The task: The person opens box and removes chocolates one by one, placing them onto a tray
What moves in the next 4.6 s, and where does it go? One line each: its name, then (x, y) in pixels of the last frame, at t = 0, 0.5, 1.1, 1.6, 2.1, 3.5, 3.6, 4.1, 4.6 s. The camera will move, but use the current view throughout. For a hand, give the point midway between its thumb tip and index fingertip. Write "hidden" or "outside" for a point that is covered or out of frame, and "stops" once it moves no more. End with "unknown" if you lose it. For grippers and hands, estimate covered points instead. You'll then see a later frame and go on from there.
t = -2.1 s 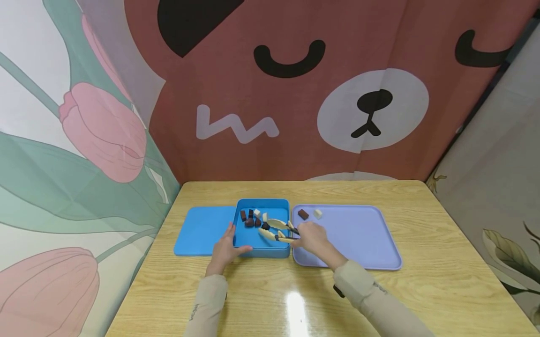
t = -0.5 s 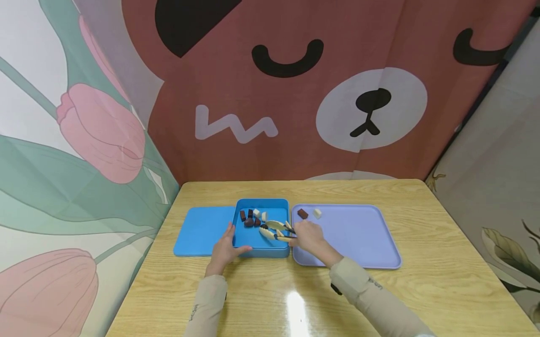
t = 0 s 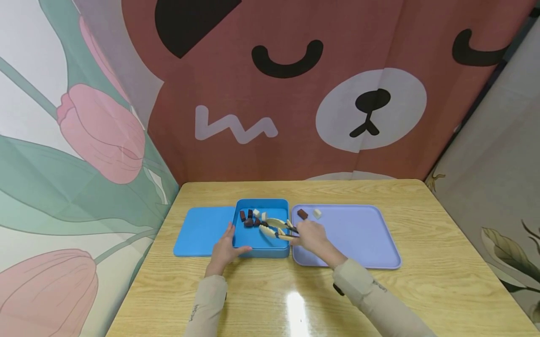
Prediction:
cream kitchen tongs: (283, 229) (288, 228) (294, 222) (308, 218) (321, 220) (351, 225) stops
round dark chocolate: (265, 224) (268, 220) (273, 213) (285, 206) (299, 205) (330, 208) (331, 209) (336, 211) (336, 212)
right hand: (298, 243) (303, 242) (312, 240) (325, 238) (338, 238) (366, 245) (368, 246) stops

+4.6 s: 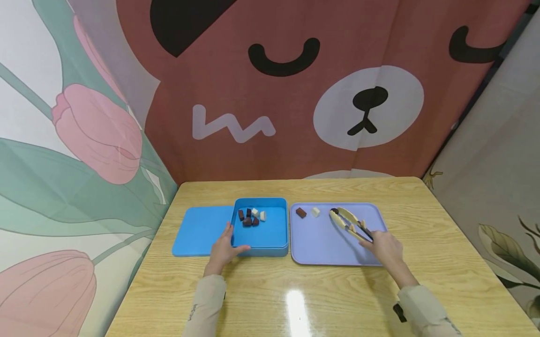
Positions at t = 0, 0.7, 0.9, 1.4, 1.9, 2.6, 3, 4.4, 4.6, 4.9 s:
cream kitchen tongs: (353, 226) (351, 226) (351, 226) (352, 226) (350, 225) (337, 223) (330, 221) (288, 225) (282, 227) (277, 228)
right hand: (370, 246) (369, 246) (369, 246) (369, 247) (366, 246) (353, 244) (344, 240) (303, 235) (299, 237) (292, 238)

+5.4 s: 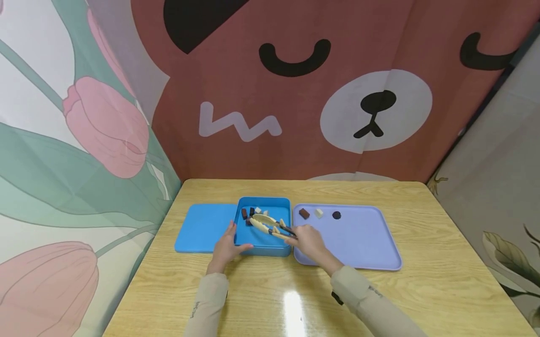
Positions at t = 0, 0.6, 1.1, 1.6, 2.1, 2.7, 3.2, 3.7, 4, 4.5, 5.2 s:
cream kitchen tongs: (274, 227) (270, 225) (268, 225) (266, 224) stops
right hand: (291, 241) (286, 239) (283, 238) (282, 237) (282, 238) (280, 238) (277, 238) (275, 233) (276, 230) stops

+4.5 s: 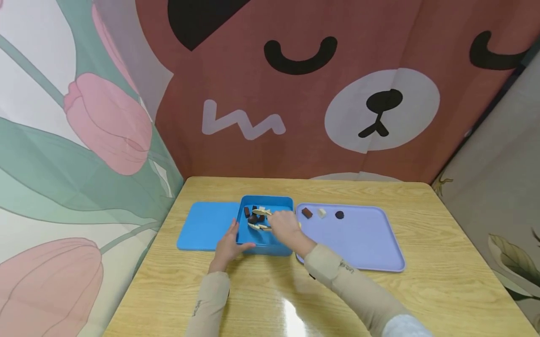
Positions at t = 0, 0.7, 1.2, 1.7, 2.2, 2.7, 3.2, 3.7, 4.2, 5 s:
cream kitchen tongs: (265, 220) (267, 222) (271, 221) (273, 222) (275, 223) (282, 221) (287, 220) (299, 221) (314, 224) (330, 234)
brown chocolate piece: (262, 219) (262, 219) (262, 219) (262, 222) (261, 221) (265, 216) (267, 212) (278, 209) (292, 209) (309, 218)
right hand: (279, 227) (282, 229) (286, 229) (287, 232) (291, 235) (298, 234) (301, 231) (315, 232) (330, 235) (347, 247)

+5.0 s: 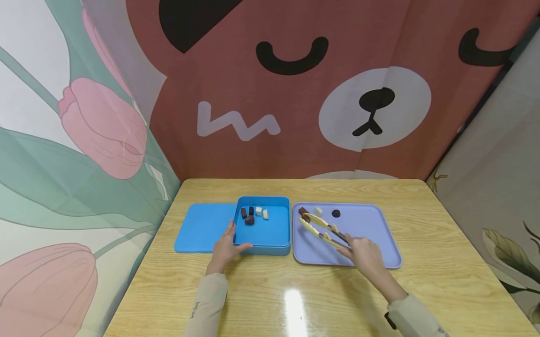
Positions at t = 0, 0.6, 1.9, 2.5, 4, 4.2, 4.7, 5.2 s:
cream kitchen tongs: (326, 232) (328, 238) (328, 239) (330, 238) (309, 226) (304, 223) (293, 222) (286, 219)
brown chocolate piece: (305, 217) (308, 225) (308, 227) (308, 228) (308, 228) (308, 228) (308, 228) hidden
right hand: (343, 244) (345, 251) (346, 254) (346, 251) (326, 238) (321, 236) (309, 235) (300, 231)

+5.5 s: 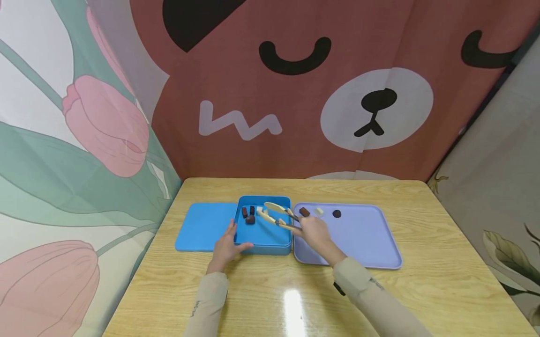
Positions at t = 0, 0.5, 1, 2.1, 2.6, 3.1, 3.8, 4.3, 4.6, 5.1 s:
cream kitchen tongs: (283, 217) (280, 215) (277, 213) (277, 214) (279, 212) (284, 212) (292, 214) (300, 216) (306, 218) (316, 221)
white chocolate cube: (259, 210) (259, 210) (259, 210) (260, 209) (260, 207) (263, 206) (268, 204) (274, 207) (278, 208) (285, 209)
right hand: (297, 230) (293, 227) (292, 226) (293, 224) (294, 223) (298, 222) (306, 224) (316, 226) (321, 229) (333, 233)

